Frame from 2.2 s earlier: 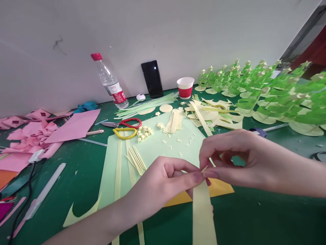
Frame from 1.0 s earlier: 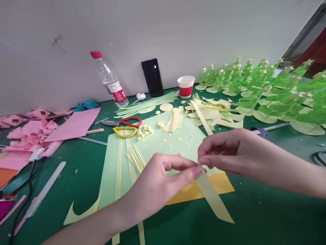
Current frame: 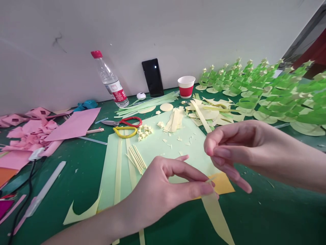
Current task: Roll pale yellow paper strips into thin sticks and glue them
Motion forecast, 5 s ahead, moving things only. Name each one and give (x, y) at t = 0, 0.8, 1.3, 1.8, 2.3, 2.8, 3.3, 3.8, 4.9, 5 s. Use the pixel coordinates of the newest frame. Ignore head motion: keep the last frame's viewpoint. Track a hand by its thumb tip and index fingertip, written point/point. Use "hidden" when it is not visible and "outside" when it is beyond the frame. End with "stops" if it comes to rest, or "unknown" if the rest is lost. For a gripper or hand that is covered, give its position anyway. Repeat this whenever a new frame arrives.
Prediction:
pale yellow paper strip: (215, 212) (218, 192) (215, 185) (214, 212) (213, 215) (211, 211) (205, 204) (198, 207) stops
left hand: (219, 186)/(223, 198) (207, 189)/(217, 196) (200, 179)/(212, 189) (220, 195)/(216, 197) (239, 212)/(192, 182) (222, 200)/(186, 171) (190, 155)/(191, 162) (189, 161)/(198, 171) (185, 160)/(190, 173) (187, 161)/(193, 172)
right hand: (207, 166)/(210, 166) (203, 140)/(202, 154) (210, 148)/(202, 160) (204, 190)/(193, 179) (208, 179)/(203, 183) (205, 171)/(201, 178) (200, 160)/(199, 166) (201, 151)/(190, 173) (191, 167)/(196, 178) (191, 164)/(195, 177)

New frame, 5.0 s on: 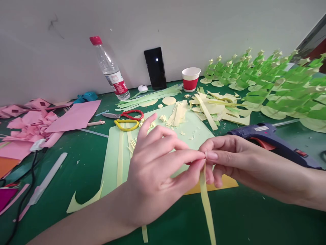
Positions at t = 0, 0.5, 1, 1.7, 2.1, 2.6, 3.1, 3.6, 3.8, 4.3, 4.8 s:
pale yellow paper strip: (206, 201) (202, 200) (213, 202) (218, 210) (213, 210) (213, 208) (208, 199) (200, 195) (203, 200) (210, 199) (206, 215)
left hand: (194, 154)/(201, 165) (193, 153)/(196, 171) (193, 154)/(196, 172) (201, 161)/(209, 169) (200, 159)/(204, 173) (187, 152)/(192, 170) (207, 156)/(215, 171) (204, 162)/(216, 166) (205, 165)/(217, 174) (209, 173)/(214, 179) (225, 211)/(214, 204)
right hand: (199, 156)/(204, 170) (198, 167)/(202, 174) (200, 158)/(207, 173) (210, 162)/(211, 173) (200, 163)/(207, 174) (200, 160)/(210, 173) (213, 155)/(213, 160) (214, 155)/(218, 161) (212, 159)/(217, 164) (209, 161)/(202, 157) (209, 132)/(204, 122)

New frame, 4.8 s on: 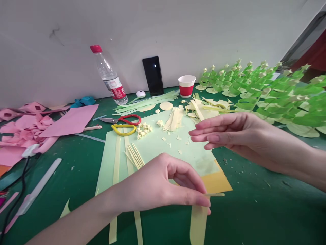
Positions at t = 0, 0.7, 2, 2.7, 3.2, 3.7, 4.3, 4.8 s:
pale yellow paper strip: (199, 219) (200, 217) (195, 203) (206, 204) (219, 203) (216, 201) (209, 210) (207, 191)
left hand: (217, 215)/(207, 208) (214, 203)/(206, 203) (212, 191)/(197, 177) (213, 181)/(211, 181) (211, 159)/(221, 179) (226, 189)/(219, 179) (231, 213)/(206, 179) (219, 195)/(205, 152)
right hand: (201, 139)/(196, 129) (202, 132)/(195, 121) (198, 169)/(203, 174) (202, 162)/(203, 171) (204, 165)/(203, 179) (201, 168)/(201, 178) (196, 177)/(203, 186) (201, 154)/(205, 172)

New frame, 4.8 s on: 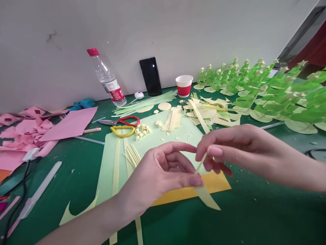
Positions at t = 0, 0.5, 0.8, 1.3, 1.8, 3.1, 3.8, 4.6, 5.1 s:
pale yellow paper strip: (203, 191) (204, 181) (199, 176) (200, 165) (197, 164) (191, 160) (193, 153) (196, 155) (196, 148)
left hand: (215, 194)/(201, 152) (219, 178)/(197, 180) (222, 191)/(180, 185) (193, 167)/(194, 173) (190, 162)/(186, 173) (183, 144)/(177, 189) (183, 153)/(178, 180) (184, 150)/(186, 184) (182, 148)/(190, 172)
right hand: (196, 154)/(201, 171) (204, 186)/(189, 194) (192, 191)/(192, 196) (203, 166)/(199, 185) (205, 162)/(188, 170) (232, 174)/(198, 163) (229, 161)/(202, 154) (234, 168)/(197, 154) (238, 148)/(206, 144)

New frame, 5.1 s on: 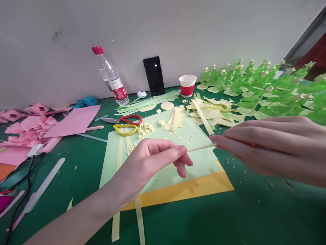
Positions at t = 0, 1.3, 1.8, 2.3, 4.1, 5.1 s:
pale yellow paper strip: (201, 148) (202, 141) (205, 144) (204, 146) (211, 147) (212, 148)
left hand: (187, 147)/(196, 171) (188, 150)/(183, 147) (181, 148)/(181, 165) (182, 141)/(186, 161) (192, 154)/(191, 172) (186, 156)/(192, 179)
right hand: (245, 149)/(212, 144) (243, 140)/(218, 136) (219, 142)/(208, 140) (270, 156)/(231, 152) (262, 161)/(220, 141) (275, 163)/(228, 148)

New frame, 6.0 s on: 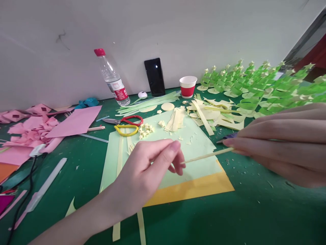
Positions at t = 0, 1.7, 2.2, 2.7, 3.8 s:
pale yellow paper strip: (209, 155) (209, 176) (208, 162) (206, 159) (199, 158)
left hand: (183, 142)/(188, 175) (212, 183)/(214, 188) (198, 167)/(208, 177) (198, 153)/(209, 178) (205, 162)/(214, 170)

